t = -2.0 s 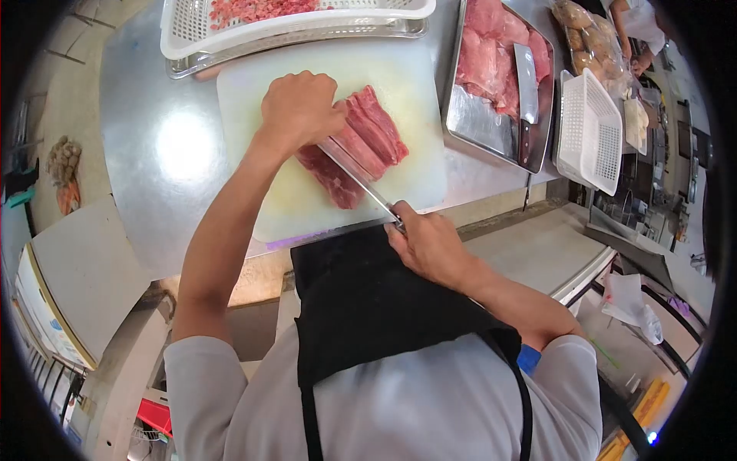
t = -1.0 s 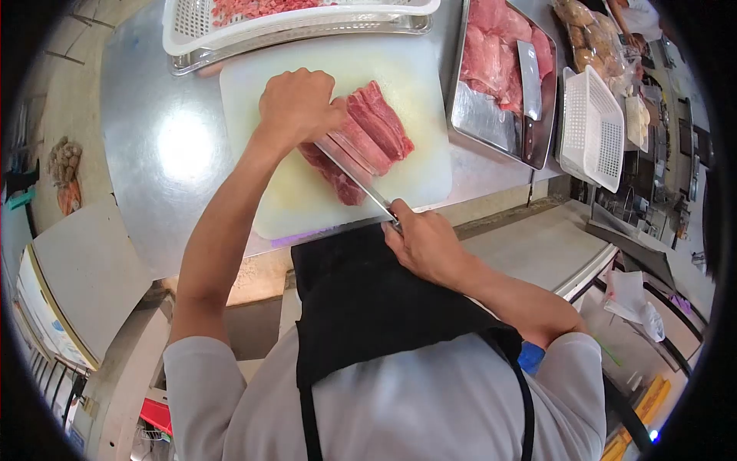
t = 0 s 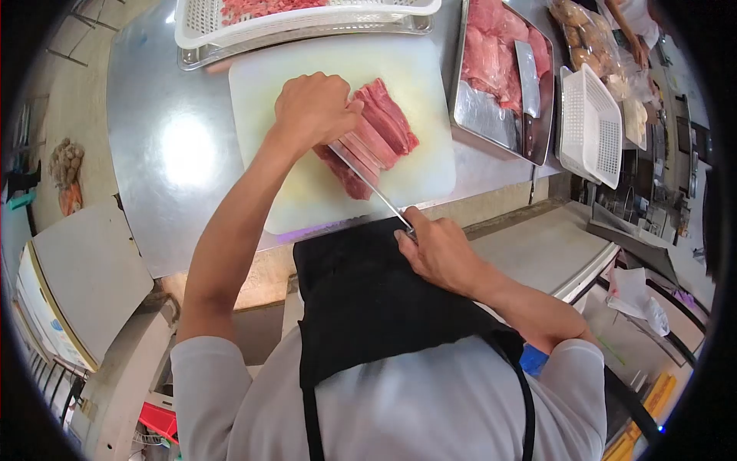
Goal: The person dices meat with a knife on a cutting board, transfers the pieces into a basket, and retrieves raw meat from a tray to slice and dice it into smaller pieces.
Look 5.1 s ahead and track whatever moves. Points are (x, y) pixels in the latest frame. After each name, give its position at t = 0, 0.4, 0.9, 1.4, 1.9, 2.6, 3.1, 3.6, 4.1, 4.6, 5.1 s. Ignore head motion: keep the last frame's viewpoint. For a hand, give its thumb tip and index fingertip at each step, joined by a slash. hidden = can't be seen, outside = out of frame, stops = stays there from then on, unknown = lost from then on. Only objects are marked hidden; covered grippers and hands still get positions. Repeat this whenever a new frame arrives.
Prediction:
cleaver with light wooden handle: (366, 182) (342, 157) (363, 190) (344, 156) (343, 150) (399, 129) (437, 113) (435, 115) (439, 119) (449, 117) (436, 127)
narrow tapered meat piece: (340, 172) (340, 172) (340, 172) (340, 172) (334, 168) (249, 93) stops
pale streaked meat slab: (362, 154) (362, 154) (362, 154) (362, 154) (362, 154) (362, 154) (347, 149) (345, 139) (321, 137) (268, 173) (268, 187)
pink meat slab: (375, 143) (375, 143) (375, 143) (375, 143) (375, 143) (375, 143) (375, 143) (375, 143) (375, 143) (375, 143) (360, 127)
left hand: (353, 106)/(332, 109) (333, 93)/(315, 95) (354, 111)/(332, 115) (332, 84)/(318, 82) (351, 188)/(328, 175) (259, 110)/(244, 113) (380, 172)/(325, 146) (370, 148)/(306, 121) (335, 155)/(304, 118) (272, 182)/(241, 146) (365, 120)/(330, 89)
right hand: (399, 237)/(409, 224) (381, 211)/(390, 199) (396, 245)/(405, 231) (378, 204)/(387, 192) (379, 205)/(388, 190) (433, 199)/(435, 191) (456, 176)/(460, 173) (451, 179)/(458, 177) (451, 180)/(455, 172) (452, 181)/(455, 172) (443, 188)/(450, 177)

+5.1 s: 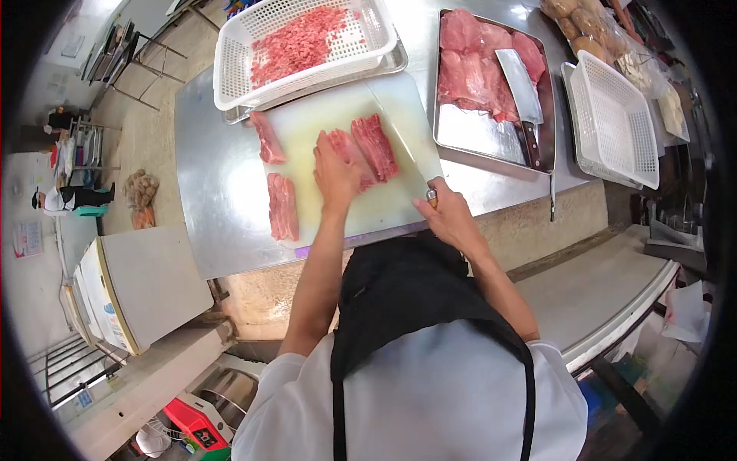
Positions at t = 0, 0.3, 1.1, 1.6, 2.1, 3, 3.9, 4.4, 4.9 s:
cleaver with light wooden handle: (404, 148) (407, 145) (426, 153) (435, 155) (422, 152) (382, 170) (352, 151) (362, 168) (351, 161)
pink meat slab: (351, 159) (322, 161) (304, 175) stops
dark red meat portion: (374, 148) (374, 148) (372, 153) (367, 150) (379, 162) (368, 170) stops
left hand: (351, 152)/(320, 131) (322, 157)/(299, 134) (334, 155)/(376, 133) (357, 158)/(365, 139) (360, 169)/(371, 147) (344, 164)/(348, 155) (343, 162)/(344, 155) (340, 169)/(342, 156) (339, 169)/(340, 158)
right hand: (416, 201)/(430, 193) (413, 204)/(421, 201) (430, 211)/(437, 206) (433, 215)/(441, 211) (442, 205)/(443, 204) (421, 217)/(432, 219) (378, 191)/(388, 180) (391, 218)/(404, 208) (377, 211)/(391, 207)

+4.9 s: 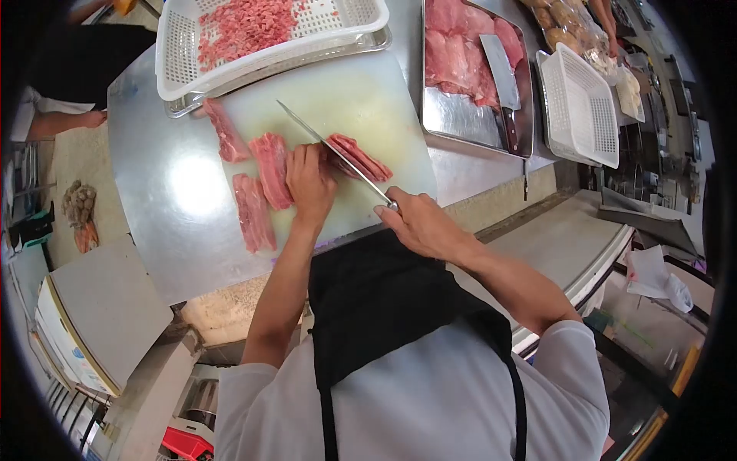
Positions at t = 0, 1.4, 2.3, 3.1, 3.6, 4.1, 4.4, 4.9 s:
cleaver with light wooden handle: (341, 156) (406, 117) (398, 133) (384, 122) (363, 118) (353, 119) (363, 125) (349, 124)
dark red meat portion: (356, 159) (377, 151) (366, 141) stops
left hand: (319, 163)/(321, 150) (361, 167)/(384, 131) (368, 161)/(351, 128) (362, 132)/(358, 121) (360, 134)/(359, 127) (349, 141)/(349, 129) (350, 136)/(351, 129) (347, 142)/(348, 137)
right hand: (380, 213)/(390, 206) (435, 176)/(444, 176) (425, 181)/(425, 184) (416, 170)/(422, 176) (392, 163)/(399, 169) (381, 160)/(390, 161) (388, 168)/(397, 173) (377, 171)/(385, 176)

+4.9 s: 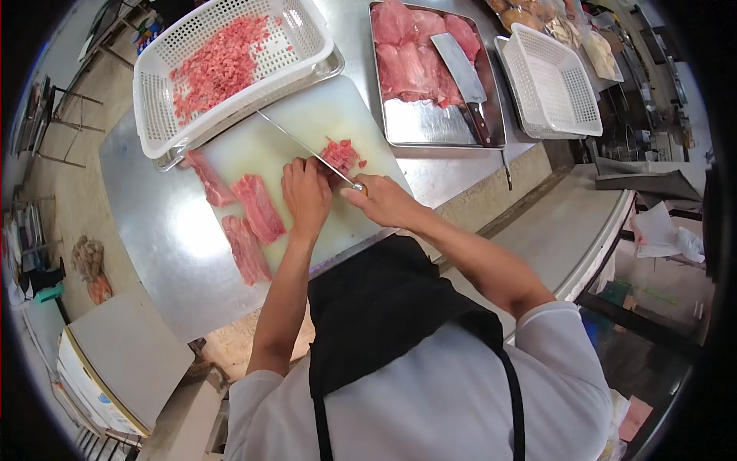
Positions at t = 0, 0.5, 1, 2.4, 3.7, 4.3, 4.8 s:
cleaver with light wooden handle: (313, 154) (311, 158) (336, 164) (302, 163) (323, 182) (307, 182) (296, 184)
left hand: (317, 171)/(317, 166) (319, 173)/(314, 164) (331, 183)/(314, 163) (306, 179)/(302, 171) (313, 192)/(311, 183) (312, 195)/(310, 188) (310, 200)/(308, 193)
right hand: (345, 194)/(358, 196) (342, 192)/(354, 195) (382, 206)/(391, 210) (341, 195)/(356, 195) (361, 219)/(379, 227) (342, 220)/(354, 223) (331, 218)/(343, 215)

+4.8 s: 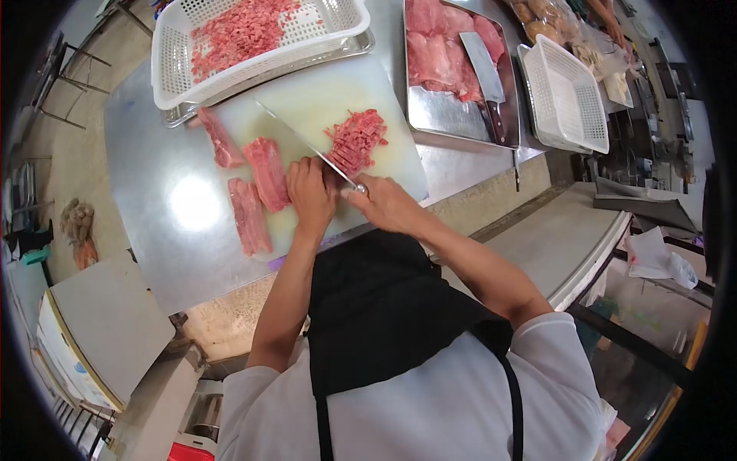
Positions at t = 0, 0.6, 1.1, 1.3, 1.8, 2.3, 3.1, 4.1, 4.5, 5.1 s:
cleaver with light wooden handle: (314, 151) (311, 149) (314, 163) (304, 150) (331, 174) (398, 152) (359, 154) (402, 140) (404, 119) (387, 131)
dark red meat portion: (355, 143) (356, 145) (356, 145) (356, 145) (371, 136) (362, 147) (334, 140) hidden hidden hidden
left hand: (325, 171)/(324, 164) (321, 185)/(321, 176) (319, 193)/(322, 183) (320, 191)/(319, 185) (392, 157)/(384, 119) (379, 171)/(350, 131) (358, 148)/(344, 125) (319, 130)/(301, 111) (347, 196)/(320, 160) (384, 171)/(354, 141)
right hand: (348, 190)/(357, 190) (347, 190)/(362, 197) (347, 205)/(362, 220) (336, 199)/(350, 210) (394, 226)/(397, 210) (416, 216)/(424, 196) (381, 202)/(375, 210) (421, 202)/(416, 200) (422, 180)/(419, 181) (405, 193)/(399, 189)

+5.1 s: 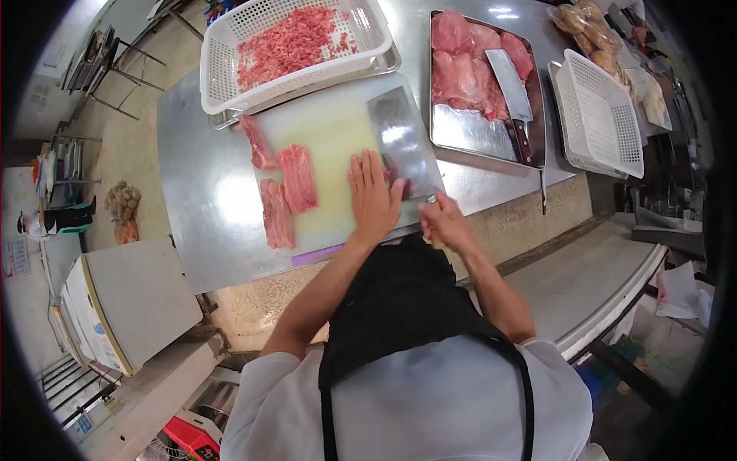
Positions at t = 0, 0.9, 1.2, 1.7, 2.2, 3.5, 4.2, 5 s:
cleaver with light wooden handle: (407, 145) (391, 151) (404, 147) (402, 147) (363, 168) (345, 151) (345, 159) (333, 152)
pink meat slab: (297, 177) (297, 177) (306, 176) (350, 154) (352, 168) (356, 170) (355, 168) (351, 160)
left hand: (402, 183)/(375, 153) (276, 131)/(265, 125) (317, 156)/(295, 139) (359, 153)/(357, 139) (346, 174)/(339, 160) (340, 175)/(340, 164) (337, 170)/(338, 158) (336, 171)/(336, 165)
right hand: (420, 206)/(416, 201) (418, 215)/(421, 206) (423, 208)/(425, 207) (420, 208)/(425, 205) (398, 218)/(402, 203) (379, 197)/(390, 195) (375, 202)/(387, 194) (362, 192)/(376, 189)

